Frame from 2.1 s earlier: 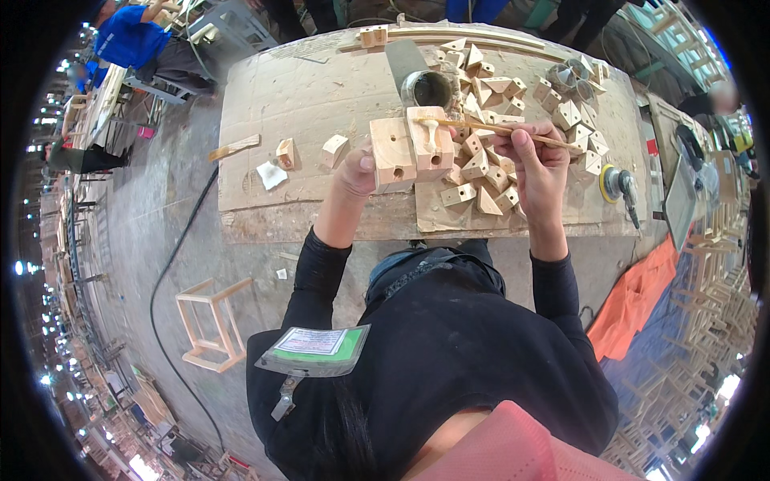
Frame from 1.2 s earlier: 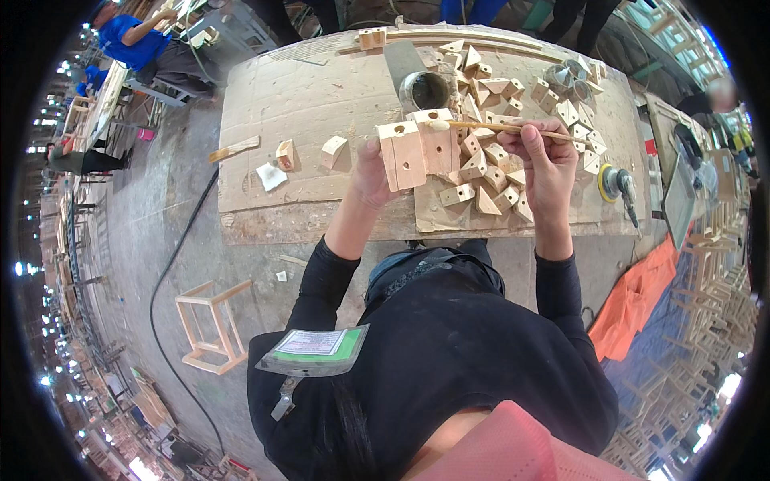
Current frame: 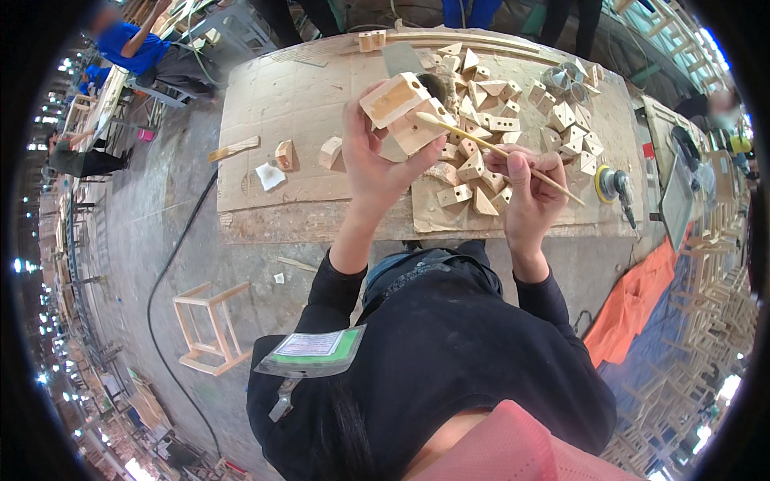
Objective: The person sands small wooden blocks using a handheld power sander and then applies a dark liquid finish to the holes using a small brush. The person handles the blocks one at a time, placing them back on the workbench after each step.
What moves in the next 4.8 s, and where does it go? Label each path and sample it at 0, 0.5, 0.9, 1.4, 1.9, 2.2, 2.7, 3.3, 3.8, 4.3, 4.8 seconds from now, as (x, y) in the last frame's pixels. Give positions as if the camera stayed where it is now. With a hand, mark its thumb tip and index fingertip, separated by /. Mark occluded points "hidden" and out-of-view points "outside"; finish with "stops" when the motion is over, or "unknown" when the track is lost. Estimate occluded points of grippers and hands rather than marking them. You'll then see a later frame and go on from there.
bunch of drilled wooden corner blocks: (408, 113) (398, 108) (398, 104) (398, 99) (392, 99) (393, 100) (390, 99) (374, 95) (384, 26) (423, 34) (416, 38)
thin wooden brush: (503, 154) (494, 159) (481, 163) (498, 134) (494, 133) (480, 155) (482, 154) (477, 142) (567, 180) (579, 232) (574, 208)
left hand: (440, 143)/(385, 87) (437, 136)/(375, 82) (437, 135)/(374, 81) (421, 130)/(361, 85) (416, 134)/(349, 93) (415, 135)/(349, 95) (410, 134)/(347, 96) (392, 123)/(328, 88) (393, 22)/(375, 20) (413, 43)/(425, 21) (396, 25)/(421, 16)
right hand: (519, 158)/(521, 162) (498, 167)/(509, 166) (489, 169)/(499, 170) (516, 140)/(518, 152) (503, 142)/(512, 148) (490, 163)/(501, 164) (496, 164)/(506, 166) (475, 159)/(478, 167) (562, 187)/(562, 193) (575, 236)/(573, 239) (568, 212)/(569, 214)

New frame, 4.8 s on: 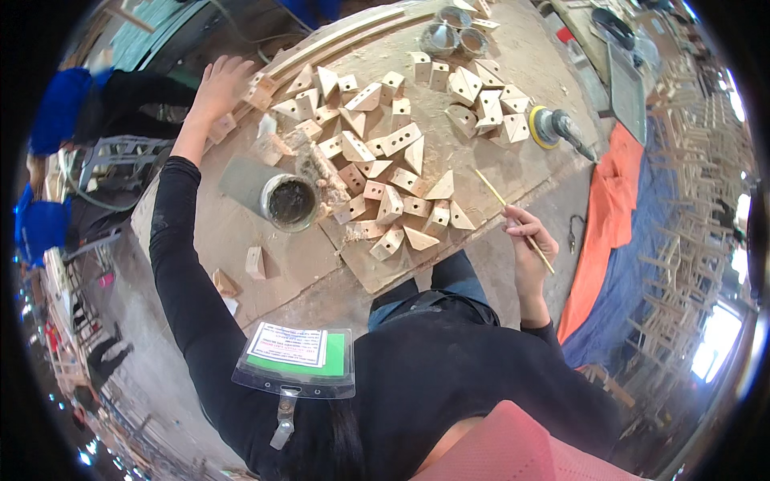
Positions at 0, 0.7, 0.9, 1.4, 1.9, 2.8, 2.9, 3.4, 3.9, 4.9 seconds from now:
thin wooden brush: (515, 219) (546, 138) (523, 137) hidden hidden hidden hidden (476, 252) (428, 288) (480, 372)
flat wooden spatula stick: (181, 299) (181, 299) (180, 297) (177, 293) (220, 229) (504, 131) (494, 143) (351, 322) (369, 343) (427, 415)
metal glue cup with flat base plate: (284, 200) (284, 200) (284, 200) (284, 200) (284, 200) (293, 167) (295, 177) (269, 324) (287, 366) (250, 373)
left hand: (229, 92)/(248, 65) (168, 301)/(166, 294) (183, 311)/(183, 311) (190, 272)/(194, 277) (268, 261)/(266, 239) (260, 148)/(233, 144) (265, 163)/(250, 154) (183, 356)/(201, 287) (195, 432)/(177, 334) (141, 465)/(98, 339)
right hand: (510, 224)/(511, 230) (546, 137)/(535, 126) (536, 136)/(517, 129) (492, 176)/(472, 158) (421, 210)/(402, 183) (534, 188)/(531, 160) (529, 193)/(523, 167) (478, 290)/(439, 317) (485, 288)/(420, 324) (506, 334)/(475, 381)

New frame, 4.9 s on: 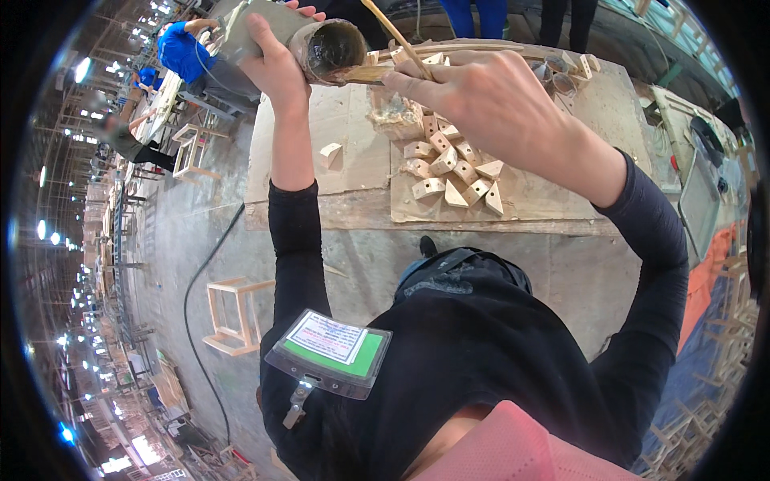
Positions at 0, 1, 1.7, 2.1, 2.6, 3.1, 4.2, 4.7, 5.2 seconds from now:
thin wooden brush: (403, 43) (460, 6) (475, 53) (478, 53) (481, 46) (484, 40) (440, 24) (421, 107) (576, 103)
flat wooden spatula stick: (367, 75) (372, 18) (377, 42) (374, 44) (378, 5) (388, 18) (371, 28) (391, 125) (558, 40)
metal glue cup with flat base plate: (320, 48) (310, 36) (315, 28) (324, 25) (320, 26) (320, 22) (320, 22) (318, 3) (371, 67)
left hand: (255, 18)/(286, 8) outside outside outside outside outside (251, 24)/(266, 8) (245, 16)/(265, 8) (361, 33)/(366, 31)
right hand: (441, 93)/(401, 66) (465, 50)/(424, 13) (451, 71)/(463, 61) (443, 66)/(457, 53) (489, 30)/outside (472, 53)/(472, 34) (428, 77)/(421, 41) (424, 129)/(418, 111) (563, 74)/(559, 76)

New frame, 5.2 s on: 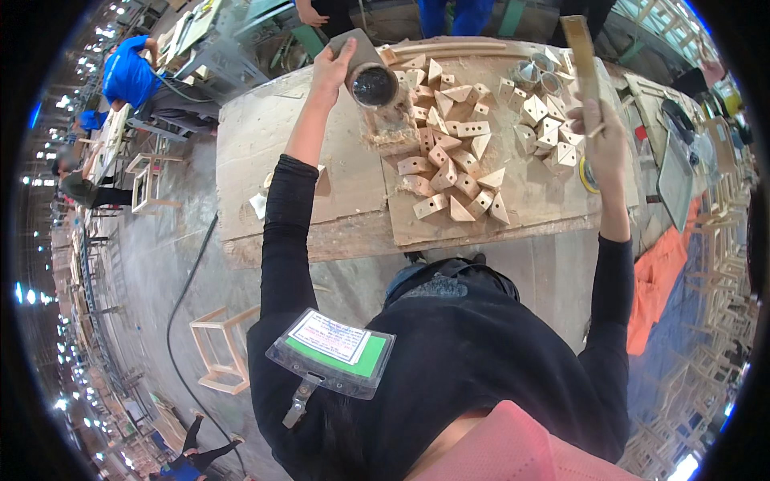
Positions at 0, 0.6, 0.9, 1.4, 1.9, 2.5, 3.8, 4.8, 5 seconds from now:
thin wooden brush: (598, 127) (657, 202) (669, 222) (647, 210) (650, 208) (590, 163) (446, 188) (435, 149) (433, 158)
flat wooden spatula stick: (584, 63) (676, 179) (665, 186) (634, 189) stops
metal glue cup with flat base plate: (371, 79) (386, 108) stops
bunch of drilled wooden corner blocks: (511, 95) (511, 95) (511, 95) (511, 95) (527, 110) (561, 117) (396, 170) (363, 74) (375, 88)
left hand: (351, 37)/(354, 35) (367, 72)/(367, 58) (307, 62)/(299, 56) (479, 123)/(480, 115) (535, 118)/(518, 96) (569, 132)/(545, 106) (379, 187)/(385, 166) (361, 79)/(364, 70) (382, 97)/(370, 74)
right hand: (589, 100)/(579, 97) (666, 205)/(672, 209) (656, 199)/(660, 201) (631, 191)/(636, 193) (651, 196)/(655, 189) (583, 142)/(582, 123) (416, 178)/(417, 157) (445, 145)/(432, 137) (431, 158)/(428, 146)

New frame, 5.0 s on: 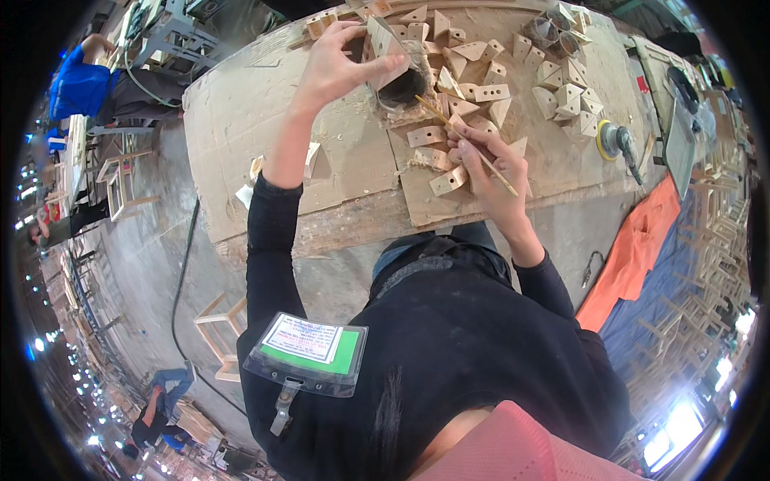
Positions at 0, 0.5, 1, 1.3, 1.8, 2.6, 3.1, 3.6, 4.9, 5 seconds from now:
thin wooden brush: (468, 143) (459, 141) (451, 151) (458, 129) (449, 132) (456, 110) (468, 115) (462, 181) (474, 143) (477, 146)
bunch of drilled wooden corner blocks: (384, 53) (383, 55) (384, 53) (385, 54) (385, 55) (296, 122) (334, 159) (372, 174) (376, 197) (374, 197)
left hand: (397, 65)/(372, 34) (408, 78)/(366, 44) (410, 76)/(365, 42) (407, 76)/(365, 44) (408, 77)/(365, 44) (269, 127)/(279, 104) (315, 177)/(324, 142) (356, 203)/(362, 139) (330, 223)/(371, 149) (327, 222)/(368, 148)
right hand: (467, 144)/(461, 127) (451, 138)/(452, 131) (442, 142)/(439, 139) (450, 123)/(445, 124) (445, 125)/(437, 129) (464, 110)/(460, 109) (481, 117)/(478, 125) (472, 189)/(484, 188) (496, 144)/(501, 142) (492, 148)/(498, 145)

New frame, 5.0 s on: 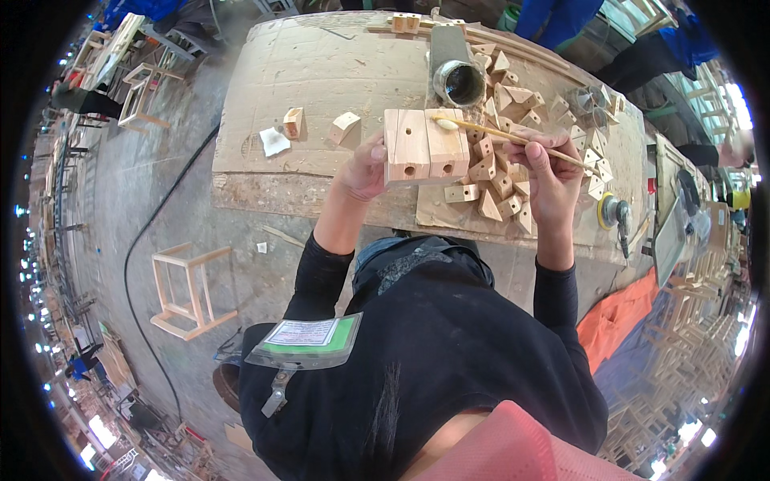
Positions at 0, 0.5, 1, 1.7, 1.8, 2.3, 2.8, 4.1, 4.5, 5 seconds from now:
thin wooden brush: (520, 139) (514, 151) (514, 137) (520, 142) (521, 137) (514, 158) (525, 173) (498, 158) (511, 118) (492, 131)
bunch of drilled wooden corner blocks: (426, 146) (425, 145) (420, 146) (418, 142) (419, 142) (422, 135) (424, 115) (378, 101) (360, 94) (360, 83)
left hand: (373, 152)/(424, 118) (372, 146)/(421, 116) (356, 120)/(428, 120) (352, 120)/(432, 118) (354, 118)/(433, 117) (361, 116)/(432, 111) (456, 151)/(405, 83) (413, 122)/(356, 77) (386, 109)/(341, 77) (376, 94)/(345, 68)
right hand: (532, 144)/(536, 145) (536, 151)/(540, 155) (537, 138)/(538, 142) (545, 146)/(544, 147) (545, 141)/(545, 145) (535, 156)/(537, 162) (538, 173)/(539, 183) (500, 165)/(513, 165) (502, 111)/(509, 118) (483, 118)/(489, 128)

